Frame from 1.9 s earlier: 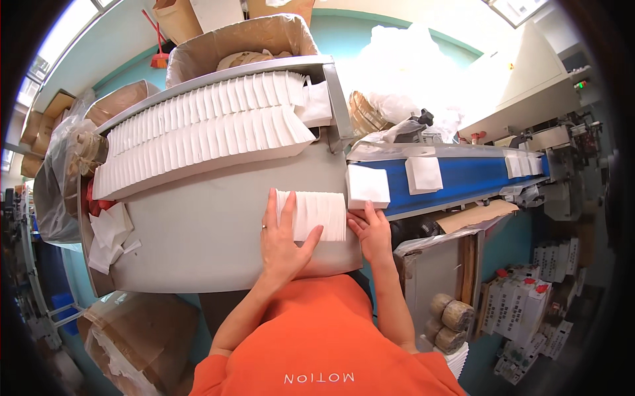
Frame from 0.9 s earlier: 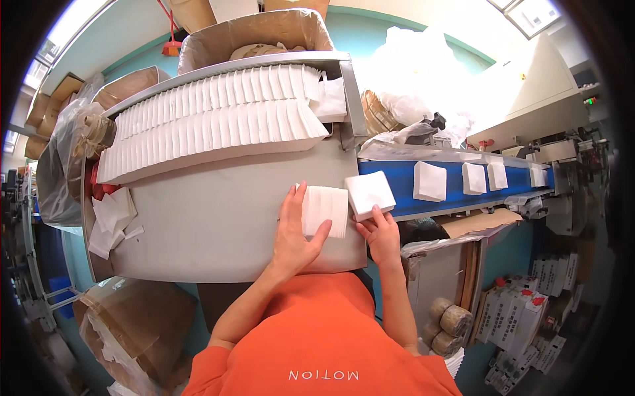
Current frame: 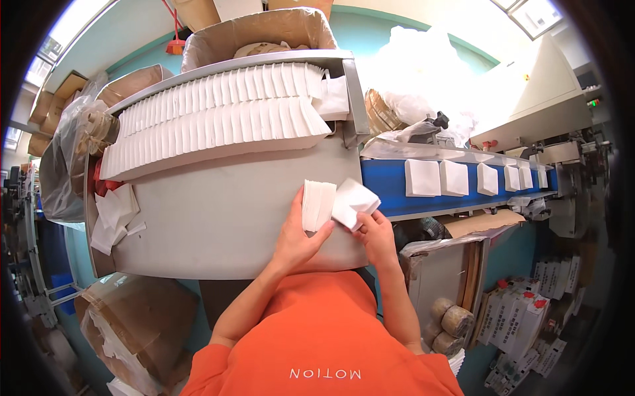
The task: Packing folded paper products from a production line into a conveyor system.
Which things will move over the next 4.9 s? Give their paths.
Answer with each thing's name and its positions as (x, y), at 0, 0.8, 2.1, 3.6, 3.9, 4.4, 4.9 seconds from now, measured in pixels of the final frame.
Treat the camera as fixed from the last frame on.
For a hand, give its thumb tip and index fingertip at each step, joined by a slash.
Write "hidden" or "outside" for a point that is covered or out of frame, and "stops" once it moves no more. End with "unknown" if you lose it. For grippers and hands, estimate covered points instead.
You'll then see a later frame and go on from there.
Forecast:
short row of folded white napkins: (319, 205) (345, 195) hidden hidden hidden hidden hidden
round tape-wrapped weight: (454, 318) (454, 318) (454, 318) (444, 314) (412, 352) (406, 385) (406, 385)
round tape-wrapped weight: (444, 343) (444, 343) (444, 343) (444, 343) (444, 343) (448, 327) (427, 342)
left hand: (331, 224)/(304, 186) (332, 213)/(343, 187) (416, 380)/(421, 381) (438, 329)/(458, 315) (406, 364)/(428, 357) (445, 327)/(456, 315) (456, 319)/(451, 306)
right hand: (361, 209)/(356, 206) (387, 219)/(380, 216) (397, 394)/(406, 395) (400, 395)/(408, 395) (396, 395)/(404, 394) outside outside

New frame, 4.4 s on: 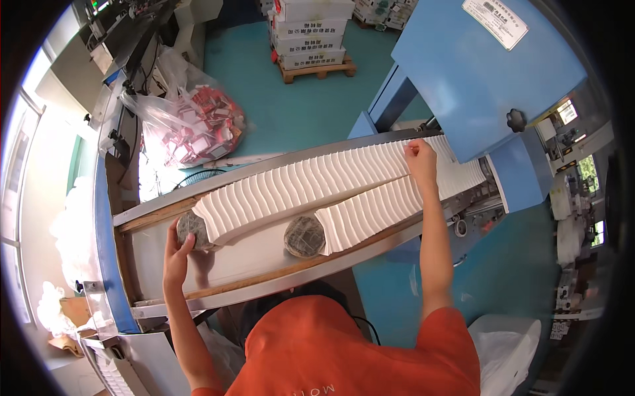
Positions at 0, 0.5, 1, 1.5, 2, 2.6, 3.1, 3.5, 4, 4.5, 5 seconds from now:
long row of folded white napkins: (306, 184) (287, 192) (240, 206) (151, 305) outside outside outside (179, 395) (192, 384) (189, 385) (173, 394)
round tape-wrapped weight: (193, 231) (205, 263) stops
white napkin stack: hidden hidden hidden hidden hidden hidden hidden hidden (125, 318) (101, 286) (101, 286)
white napkin stack: hidden hidden hidden hidden hidden hidden hidden hidden hidden (132, 327) (102, 290)
left hand: (193, 236)/(185, 219) (180, 227)/(186, 221) (179, 228)/(165, 223) (139, 356)/(122, 347) outside outside outside outside outside outside outside
right hand: (406, 148)/(409, 146) (396, 154)/(397, 143) (307, 185)/(310, 169) (186, 261)/(179, 210) (143, 359)/(148, 348) (144, 353)/(151, 346) (143, 355)/(149, 348) (146, 348)/(152, 346) (133, 333)/(141, 329) (136, 329)/(143, 328) (142, 336)/(148, 335)

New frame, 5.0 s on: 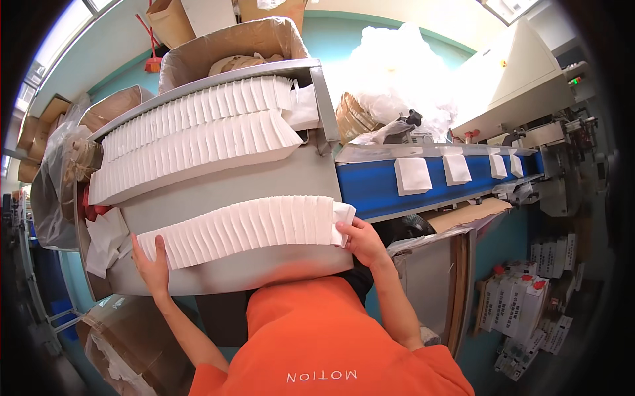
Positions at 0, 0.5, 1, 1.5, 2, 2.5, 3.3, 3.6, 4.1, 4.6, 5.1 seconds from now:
long row of folded white napkins: (238, 227) (236, 224) (244, 223) (242, 225) (241, 225) (243, 225) (243, 227) (246, 225) (254, 223) stops
left hand: (157, 238)/(132, 235) (161, 236)/(135, 230) (163, 233)/(138, 226) (168, 232)/(142, 224) (173, 230)/(146, 221) (180, 228)/(151, 218) (184, 228)/(154, 217) (187, 224)/(158, 215) (190, 224)/(159, 213) (196, 227)/(165, 213) (201, 228)/(172, 212)
right hand: (342, 217)/(335, 215) (334, 212)/(327, 214) (327, 211)/(318, 214) (321, 209)/(313, 211) (314, 212)/(312, 211) (311, 212)/(315, 207) (329, 212)/(323, 211) (321, 206)/(320, 203) (329, 208)/(327, 208) (335, 205)/(332, 205) (340, 206)/(336, 206)

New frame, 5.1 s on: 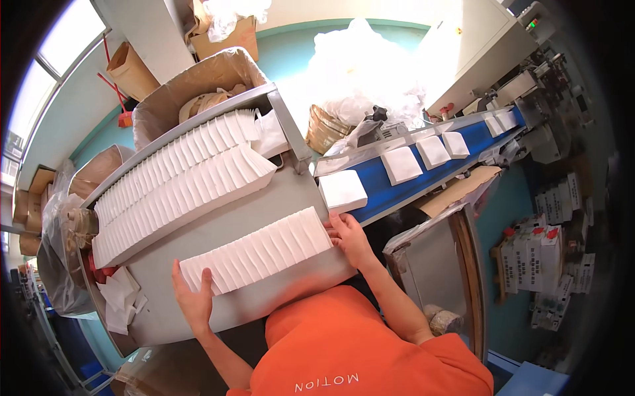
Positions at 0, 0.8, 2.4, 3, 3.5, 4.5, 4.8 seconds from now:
long row of folded white napkins: (256, 251) (250, 255) (259, 249) (264, 243) (261, 247) (270, 249) (260, 252)
left hand: (204, 270)/(174, 261) (209, 269)/(180, 259) (214, 268)/(184, 255) (226, 267)/(193, 257) (228, 268)/(193, 254) (248, 266)/(206, 248) (246, 262)/(202, 250)
right hand: (328, 218)/(325, 218) (290, 235)/(299, 226) (329, 216)/(325, 217) (331, 211)/(326, 215) (304, 233)/(306, 227) (345, 209)/(338, 212) (321, 234)/(317, 234)

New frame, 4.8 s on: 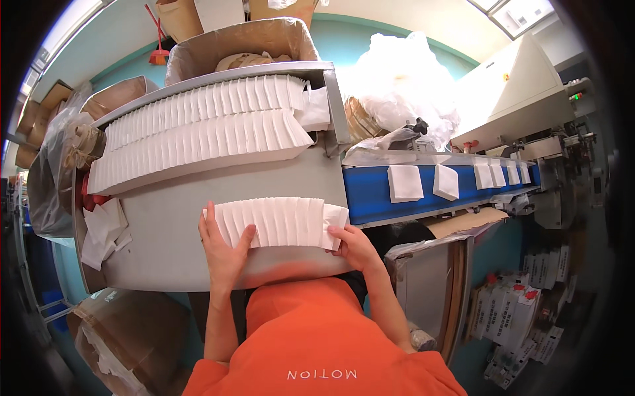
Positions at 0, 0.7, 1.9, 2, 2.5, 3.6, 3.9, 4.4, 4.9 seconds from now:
long row of folded white napkins: (268, 222) hidden (287, 217) (300, 217) (289, 215) (298, 214) stops
white napkin stack: hidden hidden (347, 203) (370, 185) hidden hidden hidden hidden hidden
white napkin stack: hidden hidden hidden hidden hidden hidden (353, 197) (416, 184) (416, 184)
white napkin stack: hidden hidden hidden hidden hidden hidden hidden (339, 212) (406, 185)
right hand: (333, 222)/(327, 221) (355, 217)/(351, 213) (342, 220)/(336, 217) (336, 213)/(333, 210) (345, 221)/(344, 220) (323, 209)/(318, 210) (353, 211)/(344, 210) (345, 217)/(339, 215) (337, 222)/(330, 220)

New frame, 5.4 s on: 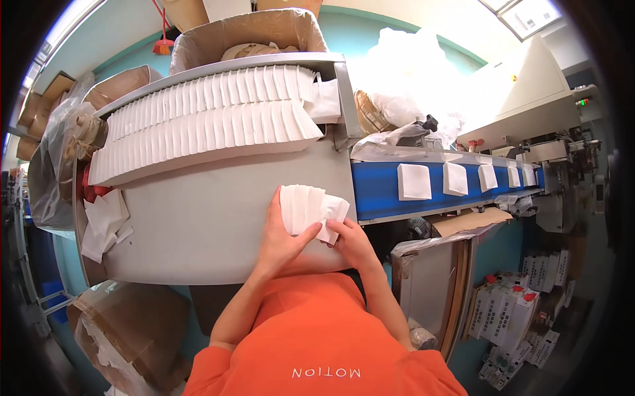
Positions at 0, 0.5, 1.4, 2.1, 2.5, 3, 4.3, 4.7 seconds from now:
long row of folded white napkins: (302, 209) (309, 215) (315, 211) (334, 191) (330, 228) (366, 226) hidden hidden
round tape-wrapped weight: (422, 340) (422, 340) (422, 340) (422, 340) (422, 340) (422, 340) (439, 333) (437, 337)
white napkin stack: (333, 218) (397, 181) hidden hidden hidden hidden hidden hidden
left hand: (315, 224)/(282, 190) (323, 230)/(295, 193) (329, 227)/(305, 191) (328, 195)/(330, 189) (326, 219)/(334, 211) (355, 223)/(357, 205) (431, 341)/(452, 325) (428, 345)/(450, 333)
right hand: (330, 220)/(323, 216) (334, 219)/(328, 217) (341, 216)/(326, 216) (368, 203)/(369, 200) (381, 233)/(380, 221) (389, 235)/(392, 226) (426, 376)/(436, 373) (427, 368)/(429, 368)

